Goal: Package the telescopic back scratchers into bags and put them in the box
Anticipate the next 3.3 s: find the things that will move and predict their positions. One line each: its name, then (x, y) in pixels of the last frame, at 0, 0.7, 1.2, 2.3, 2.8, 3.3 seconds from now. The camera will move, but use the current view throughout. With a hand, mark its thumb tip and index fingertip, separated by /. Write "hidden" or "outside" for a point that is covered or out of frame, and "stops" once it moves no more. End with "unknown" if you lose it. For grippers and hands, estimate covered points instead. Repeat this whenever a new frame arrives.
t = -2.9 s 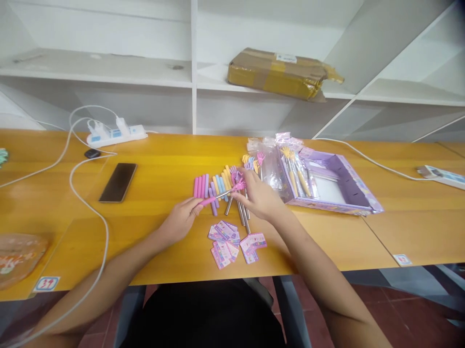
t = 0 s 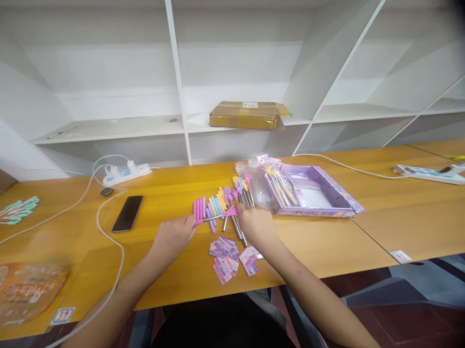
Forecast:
pink telescopic back scratcher: (209, 218) (228, 217) (231, 215) (211, 230) (211, 226) (223, 237)
right hand: (244, 213)/(242, 216) (322, 206)/(319, 205) (318, 202)/(317, 202) (243, 224)/(240, 227) (250, 224)/(247, 225) (325, 227)/(323, 225)

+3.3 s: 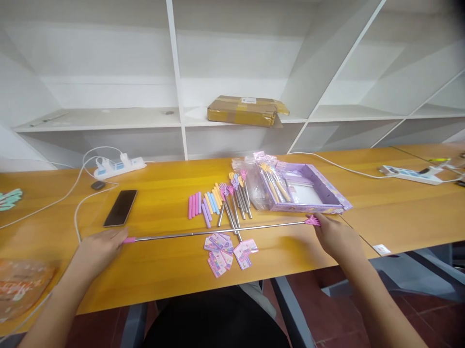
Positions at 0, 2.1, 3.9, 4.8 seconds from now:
pink telescopic back scratcher: (218, 231) (195, 206) (202, 209) (215, 203)
clear plastic bag: hidden (259, 182) (175, 210) (175, 212)
left hand: (120, 237)/(119, 245) (197, 214)/(197, 217) (204, 224)/(207, 222) (201, 218)/(203, 227)
right hand: (316, 222)/(314, 220) (256, 188)/(259, 186) (207, 225)/(195, 223) (215, 201)/(213, 206)

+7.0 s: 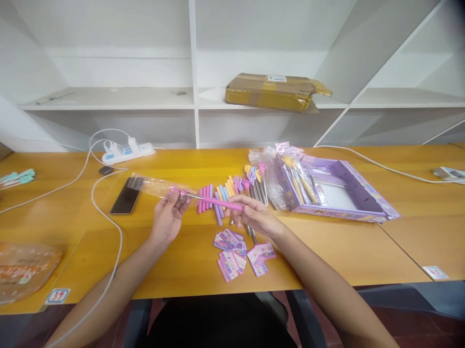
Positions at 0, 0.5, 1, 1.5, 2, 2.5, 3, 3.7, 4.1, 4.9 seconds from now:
pink telescopic back scratcher: (203, 199) (196, 203) (190, 199) (186, 201) (185, 201) (191, 199) (193, 199) (194, 199) (197, 202) (224, 238)
clear plastic bag: (161, 189) (169, 195) (156, 187) (159, 191) (175, 194) (189, 198) (190, 196) (188, 193) (191, 195) (220, 241)
left hand: (179, 191)/(178, 192) (194, 200)/(193, 200) (177, 191)/(192, 195) (192, 199)/(200, 202) (207, 212)/(215, 217) (209, 215)/(215, 216) (211, 215)/(215, 217) (221, 230)/(216, 230) (220, 230)/(218, 229) (214, 225)/(215, 224)
right hand: (242, 208)/(228, 203) (227, 218)/(222, 207) (223, 217)/(225, 214) (222, 218)/(223, 215) (217, 226)/(220, 215) (230, 211)/(220, 206) (222, 232)/(220, 229) (218, 225)/(223, 220) (219, 221)/(230, 230) (220, 228)/(222, 226)

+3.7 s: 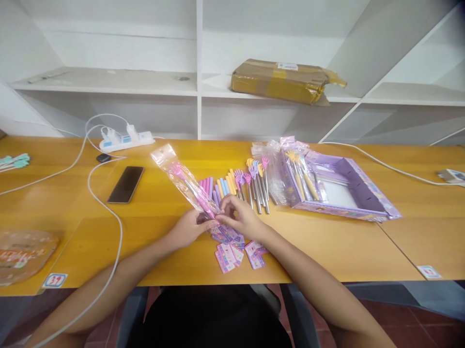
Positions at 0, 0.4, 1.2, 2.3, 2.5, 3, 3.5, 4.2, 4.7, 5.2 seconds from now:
pink telescopic back scratcher: (193, 191) (196, 194) (223, 231) (203, 268) (204, 268) (204, 269) stops
clear plastic bag: (187, 185) (190, 187) (218, 234) (199, 262) (200, 262) (200, 266) stops
pink and purple label card: hidden hidden hidden (225, 230) (225, 228) (227, 202) (224, 203) (217, 203) (213, 208) (212, 211)
left hand: (219, 223)/(214, 223) (219, 223)/(216, 223) (213, 218)/(214, 218) (204, 201)/(205, 204) (206, 203)/(208, 205) (206, 202)/(207, 203) (206, 203)/(208, 204) (212, 214)/(209, 207) stops
right hand: (217, 218)/(222, 213) (218, 214)/(228, 223) (219, 221)/(220, 219) (226, 234)/(234, 228) (226, 226)/(233, 227) (230, 200)/(234, 201) (229, 208)/(235, 205) (224, 209)/(224, 204) (223, 212)/(216, 206) (222, 217)/(212, 210)

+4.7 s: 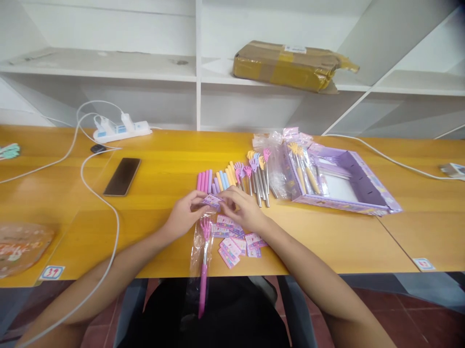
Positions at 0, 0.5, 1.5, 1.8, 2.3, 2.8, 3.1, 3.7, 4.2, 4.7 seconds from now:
pink telescopic back scratcher: (204, 263) (204, 265) (205, 262) (205, 263) (205, 261) (205, 262) (205, 261) (204, 260) (205, 264) (216, 216)
clear plastic bag: (199, 260) (199, 262) (200, 260) (200, 261) (201, 259) (202, 259) (202, 258) (202, 258) (203, 261) (212, 212)
pink and purple label card: (212, 201) (211, 205) (212, 202) (212, 203) (213, 203) (212, 205) (209, 203) (208, 203) (212, 207) (186, 174)
left hand: (211, 207)/(209, 200) (212, 207)/(211, 200) (207, 208)/(216, 199) (206, 208)/(216, 202) (207, 209)/(213, 194) (210, 207)/(212, 202) (211, 207)/(212, 204) (207, 203)/(210, 206) (218, 219)/(217, 209) (193, 185)/(190, 178)
right hand: (222, 205)/(215, 199) (221, 210)/(210, 203) (223, 208)/(211, 196) (223, 208)/(212, 197) (223, 206)/(212, 196) (225, 208)/(213, 203) (225, 209)/(216, 214) (226, 209)/(216, 215) (231, 202)/(233, 215) (218, 225)/(214, 220)

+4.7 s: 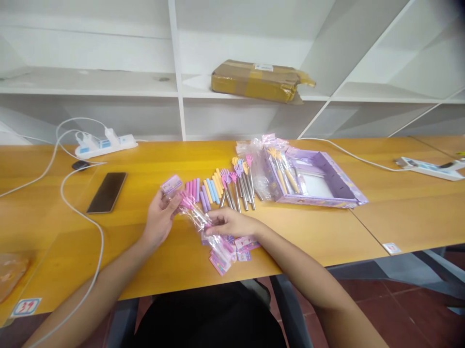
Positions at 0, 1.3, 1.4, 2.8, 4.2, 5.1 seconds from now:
pink telescopic back scratcher: (203, 224) (300, 174) stops
clear plastic bag: (199, 220) (299, 172) stops
pink and purple label card: (171, 186) (293, 153) stops
metal scratcher rod with pink claw: (251, 177) (251, 174) (251, 175) (244, 178) (234, 189) (231, 193)
pink handle grip: (187, 189) (187, 189) (187, 189) (193, 209) (191, 214) (191, 216)
left hand: (179, 195)/(177, 189) (184, 202)/(189, 194) (184, 202)/(187, 197) (194, 210)/(199, 206) (193, 215)/(203, 207) (192, 218)/(204, 210)
right hand: (206, 233)/(203, 229) (251, 177)/(254, 181) (249, 179)/(254, 182) (240, 175)/(238, 181) (227, 190)/(220, 197) (221, 195)/(215, 204)

